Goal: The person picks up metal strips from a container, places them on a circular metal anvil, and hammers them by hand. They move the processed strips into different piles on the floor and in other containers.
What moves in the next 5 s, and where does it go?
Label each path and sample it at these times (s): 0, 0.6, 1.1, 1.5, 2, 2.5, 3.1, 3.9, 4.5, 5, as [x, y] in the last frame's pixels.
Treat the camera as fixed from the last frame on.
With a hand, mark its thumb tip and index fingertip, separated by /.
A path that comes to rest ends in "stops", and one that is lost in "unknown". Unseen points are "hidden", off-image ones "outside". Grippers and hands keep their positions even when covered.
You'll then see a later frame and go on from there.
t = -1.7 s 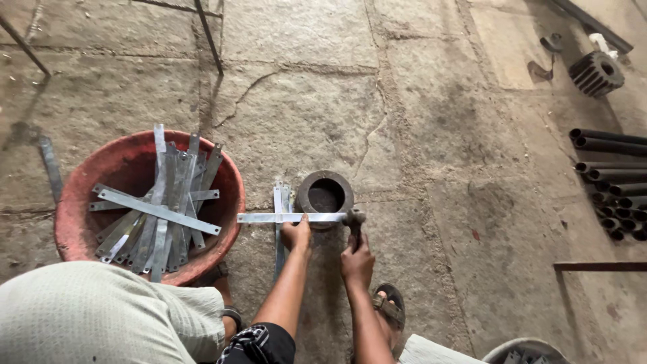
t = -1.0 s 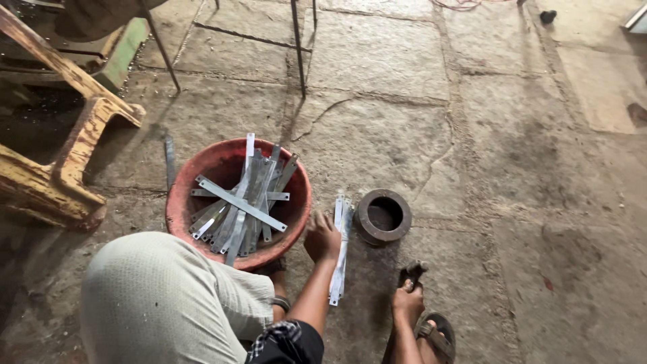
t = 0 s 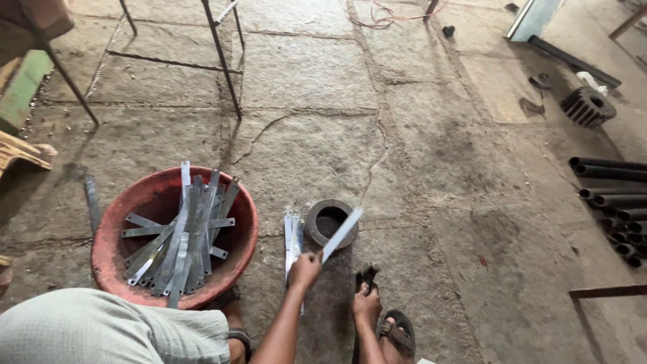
ball-peen hammer: [363, 303] [362, 251] [369, 267] [370, 279] [343, 269] [353, 303] [361, 311] [362, 306] [363, 297] [357, 258]
flat metal strip: [330, 248] [322, 263] [323, 261] [280, 238] [281, 235] [287, 229] [295, 266] [295, 266] hidden hidden
flat metal strip: hidden hidden hidden hidden hidden hidden hidden [185, 247] [326, 258] [324, 265]
left hand: [316, 253]/[313, 257] [314, 270]/[310, 277] [314, 266]/[313, 273] [310, 238]/[308, 245] [310, 237]/[307, 248] [305, 246]/[299, 248] [222, 218]/[217, 218] [197, 251]/[196, 249] [327, 257]/[323, 256] [326, 264]/[323, 264]
right hand: [365, 283]/[368, 283] [360, 235]/[364, 230] [366, 244]/[369, 247] [370, 251]/[372, 251] [340, 253]/[342, 250] [353, 273]/[356, 275] [362, 287]/[366, 290] [362, 283]/[364, 286] [363, 269]/[364, 274] [358, 236]/[360, 233]

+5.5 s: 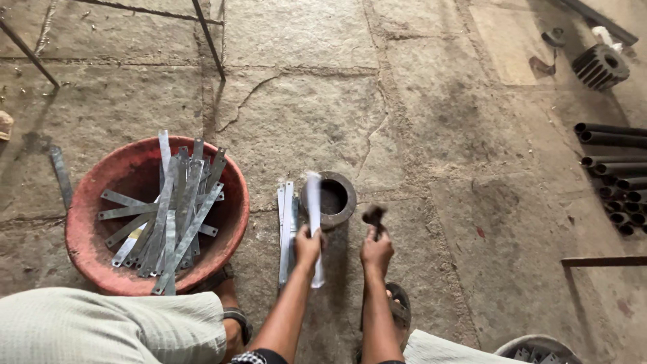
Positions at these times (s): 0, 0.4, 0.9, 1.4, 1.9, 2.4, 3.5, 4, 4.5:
ball-peen hammer: [373, 255] [377, 255] [359, 250] [358, 278] [366, 281] [362, 289] [356, 246] [376, 258] [348, 249]
flat metal strip: [315, 230] [291, 220] [289, 219] [295, 219] [292, 245] hidden hidden hidden hidden
flat metal strip: [189, 238] [189, 238] [189, 238] [189, 238] [196, 234] [309, 222] [311, 250] [285, 219] [284, 212]
left hand: [320, 228]/[315, 226] [305, 216]/[303, 219] [305, 216]/[304, 221] [306, 227]/[301, 227] [235, 209]/[229, 207] [307, 219]/[305, 223] [318, 238]/[313, 243] [289, 210]/[287, 210] [288, 204]/[285, 206]
right hand: [372, 225]/[375, 225] [379, 226]/[382, 220] [356, 230]/[357, 226] [359, 252]/[361, 253] [365, 260]/[369, 262] [363, 263]/[367, 265] [356, 227]/[360, 221] [378, 225]/[379, 222] [347, 233]/[353, 224]

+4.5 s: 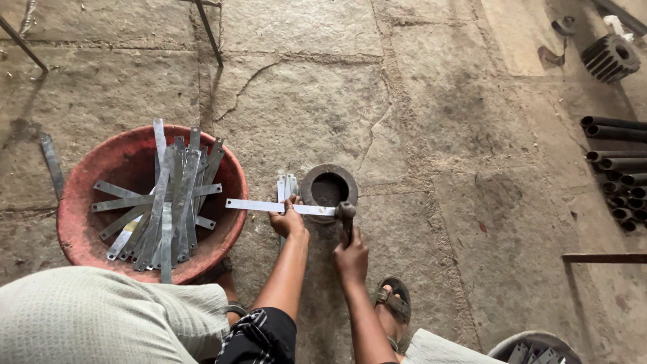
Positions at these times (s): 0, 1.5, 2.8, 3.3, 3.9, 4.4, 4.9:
ball-peen hammer: [349, 248] [364, 283] [361, 238] [371, 255] [361, 249] [357, 265] [368, 282]
flat metal strip: [282, 207] [293, 240] hidden hidden hidden hidden hidden
flat metal strip: hidden [160, 223] [312, 240] [294, 207] [285, 208] [283, 212] [288, 234]
left hand: [286, 199]/[284, 201] [171, 215]/[164, 211] [318, 232]/[312, 233] [308, 203]/[303, 206] [298, 204]/[293, 209] [296, 206]/[290, 211] [295, 226]/[288, 220]
right hand: [348, 231]/[354, 221] [364, 257]/[367, 258] [361, 216]/[367, 212] [370, 226]/[371, 225] [358, 229]/[363, 226] [357, 237]/[358, 237] [367, 257]/[370, 262]

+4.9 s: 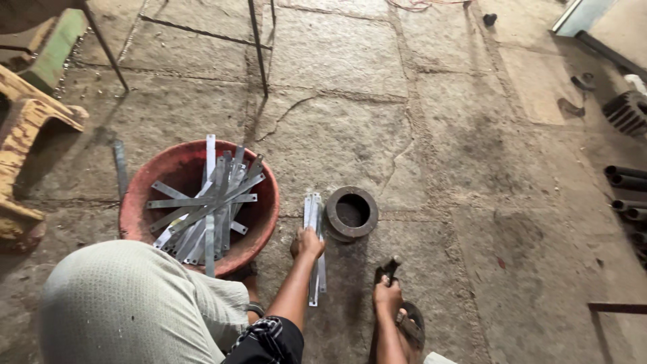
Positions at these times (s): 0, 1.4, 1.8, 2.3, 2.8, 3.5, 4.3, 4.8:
ball-peen hammer: [384, 299] [391, 251] [382, 259] [386, 269] [382, 256] [380, 279] [381, 286] [380, 286]
flat metal strip: [217, 206] [335, 251] [334, 252] [322, 213] [310, 224] [317, 225] [316, 250] hidden
flat metal strip: hidden hidden hidden hidden hidden hidden [214, 208] [267, 160]
left hand: [320, 237]/[314, 230] [344, 243]/[340, 243] [343, 246]/[338, 244] [331, 216]/[325, 212] [320, 219]/[314, 225] [325, 230]/[317, 229] [231, 208]/[222, 200] [273, 164]/[272, 162]
right hand: [385, 274]/[387, 280] [394, 232]/[398, 225] [383, 234]/[387, 230] [390, 241]/[392, 240] [383, 235]/[386, 229] [381, 255]/[384, 260] [380, 264]/[383, 267] [379, 263]/[382, 265]

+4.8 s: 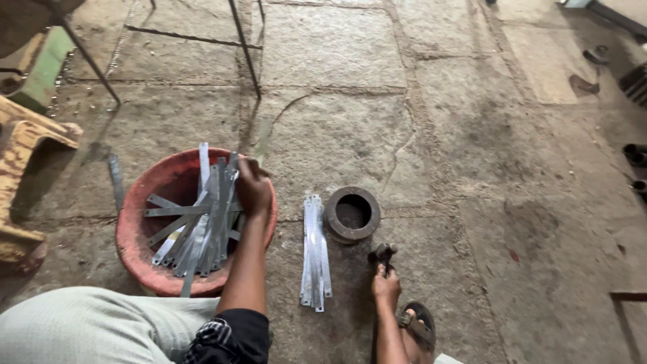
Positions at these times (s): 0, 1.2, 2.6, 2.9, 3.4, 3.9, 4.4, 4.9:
ball-peen hammer: [383, 287] [377, 262] [379, 266] [385, 286] [385, 292] [387, 290] [386, 292] [389, 283]
flat metal strip: [255, 167] [329, 269] [318, 233] [318, 226] [313, 243] [315, 254] [315, 254] hidden
flat metal strip: hidden hidden hidden hidden hidden hidden [208, 218] [331, 253]
left hand: [261, 171]/[259, 169] [347, 250]/[342, 250] [315, 228]/[308, 228] [318, 221]/[318, 219] [314, 234]/[308, 234] [229, 212]/[213, 208] [212, 213]/[212, 212] [350, 238]/[344, 236]
right hand: [381, 264]/[384, 265] [377, 241]/[381, 242] [379, 243]/[382, 239] [385, 259]/[386, 262] [385, 268]/[389, 274] [387, 268]/[390, 272] [386, 269]/[389, 273] [388, 259]/[390, 260]

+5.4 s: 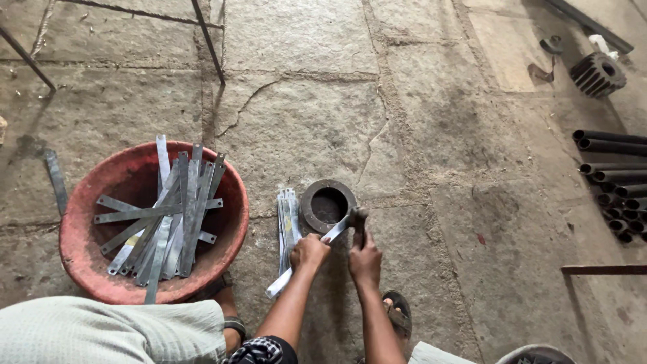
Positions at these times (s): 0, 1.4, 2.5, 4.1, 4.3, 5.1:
ball-peen hammer: [362, 253] [350, 263] [365, 269] hidden [376, 265] [364, 285]
flat metal strip: [310, 254] [287, 227] [291, 248] hidden hidden hidden
flat metal strip: [56, 183] [56, 183] [56, 183] outside [1, 121] [281, 252]
left hand: [327, 238]/[318, 239] [285, 218]/[279, 220] [184, 188]/[183, 184] [6, 183]/[3, 192] [61, 146]/[60, 142] [287, 270]/[278, 267]
right hand: [360, 231]/[362, 228] [350, 239]/[355, 232] [361, 251]/[368, 254] unknown

